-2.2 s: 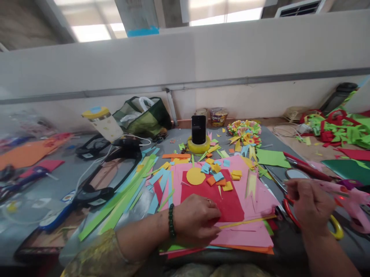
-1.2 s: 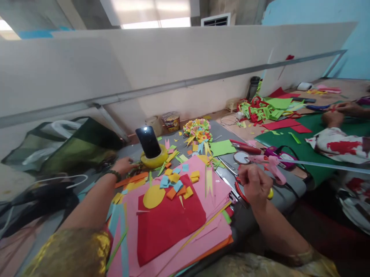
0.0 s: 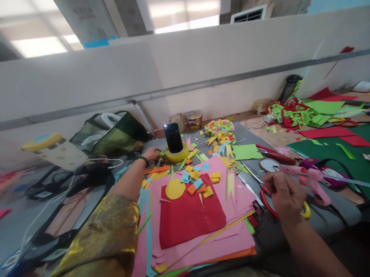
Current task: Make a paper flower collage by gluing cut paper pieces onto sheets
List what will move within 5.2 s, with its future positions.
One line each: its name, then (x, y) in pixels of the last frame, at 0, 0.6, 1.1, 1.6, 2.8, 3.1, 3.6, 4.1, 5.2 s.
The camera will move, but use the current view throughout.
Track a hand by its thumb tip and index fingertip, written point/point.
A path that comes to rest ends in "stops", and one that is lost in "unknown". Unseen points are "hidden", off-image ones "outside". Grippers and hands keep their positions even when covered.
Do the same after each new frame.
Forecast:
small green paper pieces: hidden (167, 155) (171, 159) (169, 159) (184, 164) (177, 159) (169, 157) (161, 156) (173, 158)
left hand: (163, 157)/(162, 153) (171, 153)/(166, 152) (173, 156)/(171, 155) (170, 156)/(169, 154) (184, 160)/(185, 161) (182, 158)/(180, 161) (172, 157)/(170, 157) (162, 153)/(162, 156) (175, 156)/(173, 158)
right hand: (276, 174)/(263, 185) (239, 179)/(239, 188) (195, 152)/(197, 149) (192, 152)/(196, 149) (190, 167)/(196, 158) (178, 167)/(188, 159) (179, 172)/(188, 168) (186, 169)/(182, 170) (234, 169)/(249, 167)

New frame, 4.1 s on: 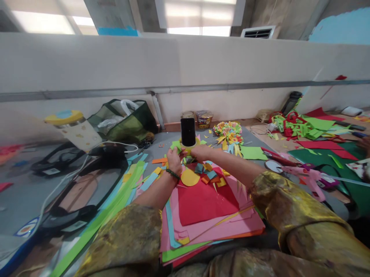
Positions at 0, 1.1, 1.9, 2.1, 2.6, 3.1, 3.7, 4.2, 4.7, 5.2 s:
small green paper pieces: (176, 146) (189, 149) (192, 150) (192, 150) (188, 144) (204, 165) (206, 174) (207, 176) stops
narrow green paper scrap: hidden hidden hidden hidden (233, 139) (214, 161) hidden hidden hidden hidden
left hand: (178, 144)/(177, 147) (191, 148)/(190, 149) (196, 150)/(194, 149) (196, 149)/(194, 149) (190, 144)/(189, 144) (208, 166)/(203, 167) (208, 170)/(206, 172) (208, 171)/(206, 176) (209, 169)/(212, 175) (213, 183)/(215, 181)
right hand: (198, 162)/(194, 162) (245, 164)/(259, 163) unknown

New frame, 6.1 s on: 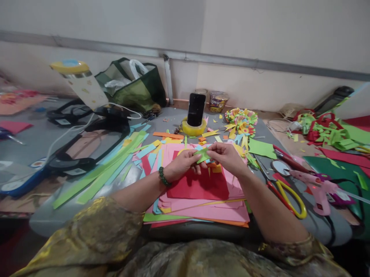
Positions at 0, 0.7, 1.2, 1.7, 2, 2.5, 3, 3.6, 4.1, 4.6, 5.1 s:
left hand: (209, 156)/(204, 161) (208, 159)/(201, 163) (207, 150)/(202, 160) (205, 151)/(199, 164) (206, 150)/(199, 164) (205, 152)/(200, 161) (204, 148)/(201, 156) (204, 157)/(203, 158) (207, 150)/(202, 160) (209, 153)/(200, 163) (211, 157)/(202, 161)
right hand: (205, 152)/(208, 155) (205, 156)/(208, 157) (204, 152)/(209, 152) (200, 160)/(197, 147) (199, 161)/(196, 150) (199, 162)/(194, 150) (202, 155)/(204, 154) (209, 154)/(205, 151) (209, 157)/(203, 160) (203, 158)/(207, 160) (205, 157)/(206, 158)

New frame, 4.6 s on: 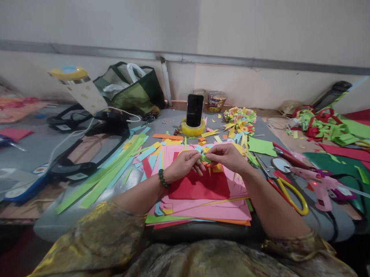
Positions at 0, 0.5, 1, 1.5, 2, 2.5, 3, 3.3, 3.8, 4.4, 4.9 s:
small green paper pieces: (204, 158) (203, 157) (203, 154) (202, 154) (203, 154) (204, 153) (206, 152) (207, 148) (204, 154) stops
left hand: (209, 153)/(200, 163) (210, 157)/(202, 161) (207, 154)/(200, 157) (207, 153)/(199, 157) (206, 154)/(203, 152) (206, 153)/(201, 155) (201, 146)/(199, 152) (201, 151)/(197, 154) (200, 154)/(203, 155) (207, 154)/(203, 160) (208, 154)/(204, 161)
right hand: (203, 158)/(207, 160) (205, 157)/(206, 158) (203, 156)/(205, 152) (203, 157)/(205, 156) (204, 154)/(205, 155) (204, 150)/(208, 157) (208, 147)/(209, 157) (211, 143)/(210, 150) (207, 147)/(203, 154) (204, 155)/(204, 155) (203, 158)/(205, 154)

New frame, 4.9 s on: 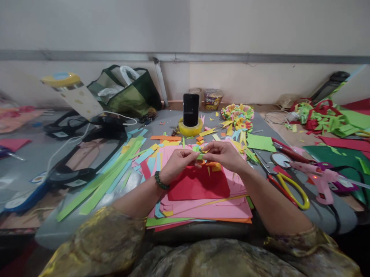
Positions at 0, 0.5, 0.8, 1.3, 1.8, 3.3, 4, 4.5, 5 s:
red and yellow handled scissors: (276, 180) (276, 180) (276, 180) (276, 180) (276, 180) (287, 207) (231, 172) (234, 155) (227, 167)
small green paper pieces: (200, 155) (200, 157) (201, 157) (200, 158) (201, 157) (204, 160) (211, 172) (182, 136) (184, 138)
left hand: (206, 154)/(202, 161) (206, 155)/(201, 163) (207, 157)/(201, 164) (206, 156)/(199, 163) (204, 155)/(199, 161) (205, 164)/(202, 164) (215, 177)/(212, 176) (188, 137)/(180, 141) (190, 141)/(183, 144)
right hand: (201, 158)/(202, 154) (200, 160)/(203, 155) (198, 160)/(204, 162) (200, 159)/(206, 154) (203, 157)/(208, 150) (292, 234)/(263, 182) (212, 171)/(213, 157) (228, 169)/(218, 141) (212, 176)/(212, 162)

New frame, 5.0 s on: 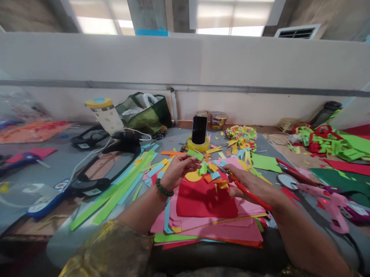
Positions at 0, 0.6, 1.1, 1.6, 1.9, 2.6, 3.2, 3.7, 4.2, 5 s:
red and yellow handled scissors: (236, 182) (234, 182) (233, 183) (235, 183) (235, 184) (230, 176) (232, 179) (224, 184) (224, 184) hidden
small green paper pieces: (195, 155) (198, 159) (199, 161) (198, 161) (199, 161) (215, 183) (193, 158) (190, 156) (191, 156) (192, 157)
left hand: (201, 158)/(195, 160) (205, 163)/(200, 164) (206, 164)/(199, 165) (205, 166)/(200, 166) (206, 165)/(200, 166) (220, 187)/(209, 191) (203, 158)/(194, 163) (201, 155)/(193, 162) stops
right hand: (222, 191)/(221, 178) (226, 194)/(219, 178) (228, 193)/(219, 178) (225, 193)/(219, 178) (223, 189)/(223, 185) (215, 179)/(218, 171) (225, 188)/(219, 183) (216, 192)/(212, 188) (216, 191)/(213, 189) unknown

